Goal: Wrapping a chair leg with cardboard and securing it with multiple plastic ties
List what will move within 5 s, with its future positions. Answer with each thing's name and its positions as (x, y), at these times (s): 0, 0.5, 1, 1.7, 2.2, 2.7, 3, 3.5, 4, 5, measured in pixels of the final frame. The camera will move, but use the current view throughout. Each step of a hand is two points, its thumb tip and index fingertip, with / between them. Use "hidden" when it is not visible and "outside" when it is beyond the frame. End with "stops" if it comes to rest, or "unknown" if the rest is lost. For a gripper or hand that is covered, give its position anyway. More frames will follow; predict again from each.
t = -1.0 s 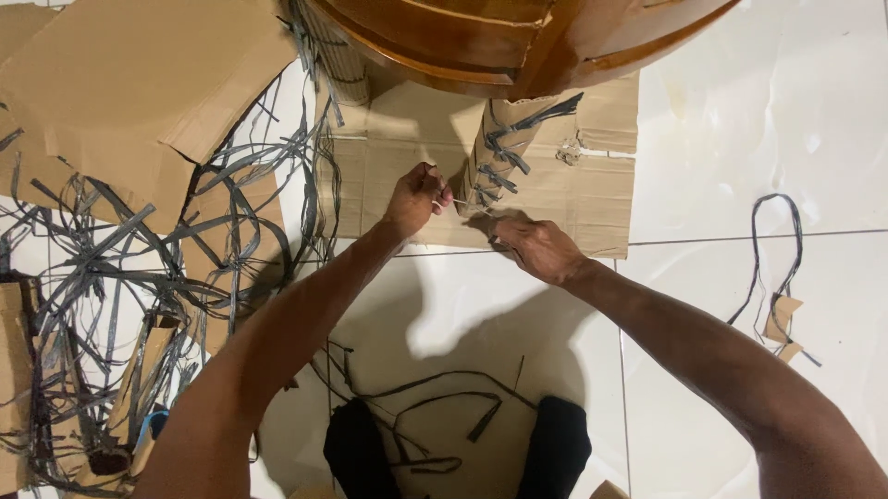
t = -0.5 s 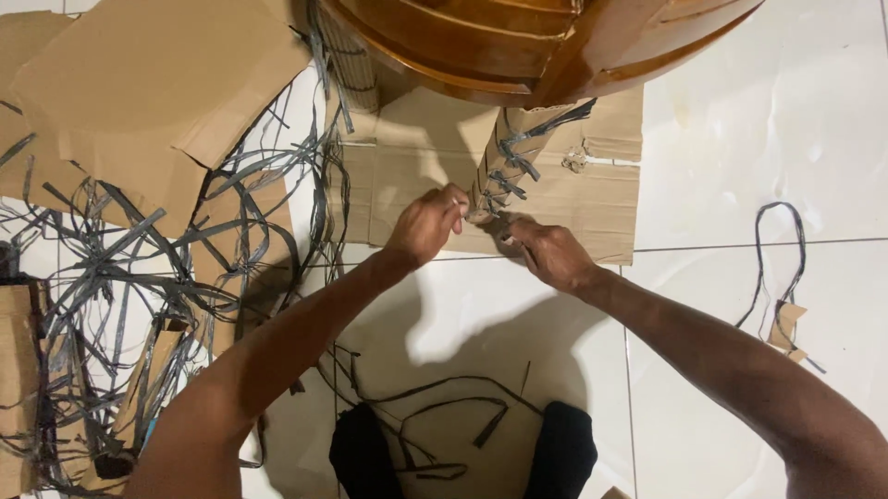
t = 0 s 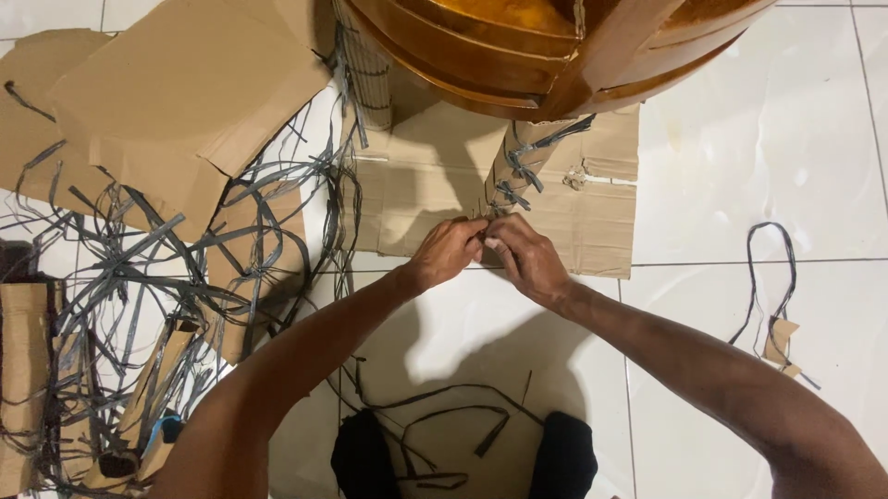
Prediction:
gray plastic tie: (487, 229) (489, 229) (475, 226) (475, 220) (467, 225) (482, 214) (477, 218) (483, 211) (484, 211) (477, 209)
left hand: (477, 241)/(480, 250) (484, 236)/(487, 242) (471, 227)/(476, 232) (468, 229)/(474, 230) (450, 221)/(447, 215) (478, 216)/(478, 214) (464, 213)/(472, 210) (476, 218)/(475, 217) (477, 218)/(474, 214) (471, 211)/(474, 214)
right hand: (488, 239)/(493, 247) (493, 232)/(489, 231) (488, 232)/(492, 224) (484, 230)/(475, 222) (482, 222)/(479, 224) (481, 227)/(483, 228) (480, 225)/(479, 228) (486, 223)/(488, 222) (487, 211)/(488, 208) (481, 209)/(486, 211)

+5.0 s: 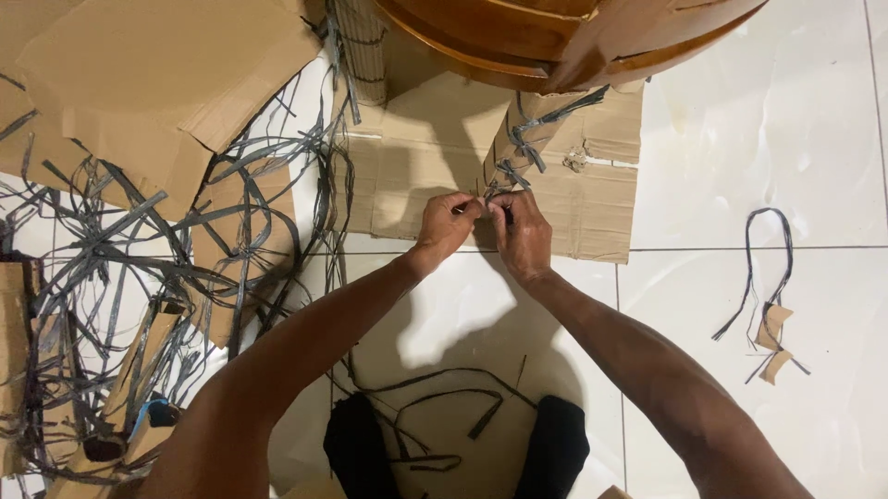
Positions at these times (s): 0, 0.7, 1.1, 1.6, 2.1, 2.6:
left hand: (480, 204)/(482, 207) (479, 202)/(484, 210) (483, 202)/(483, 210) (477, 198)/(474, 203) (480, 193)/(477, 196) (466, 183)/(464, 186)
right hand: (491, 204)/(496, 206) (486, 213)/(488, 213) (489, 214)/(490, 213) (490, 211)/(495, 212) (492, 209)/(496, 209) (509, 207)/(515, 209)

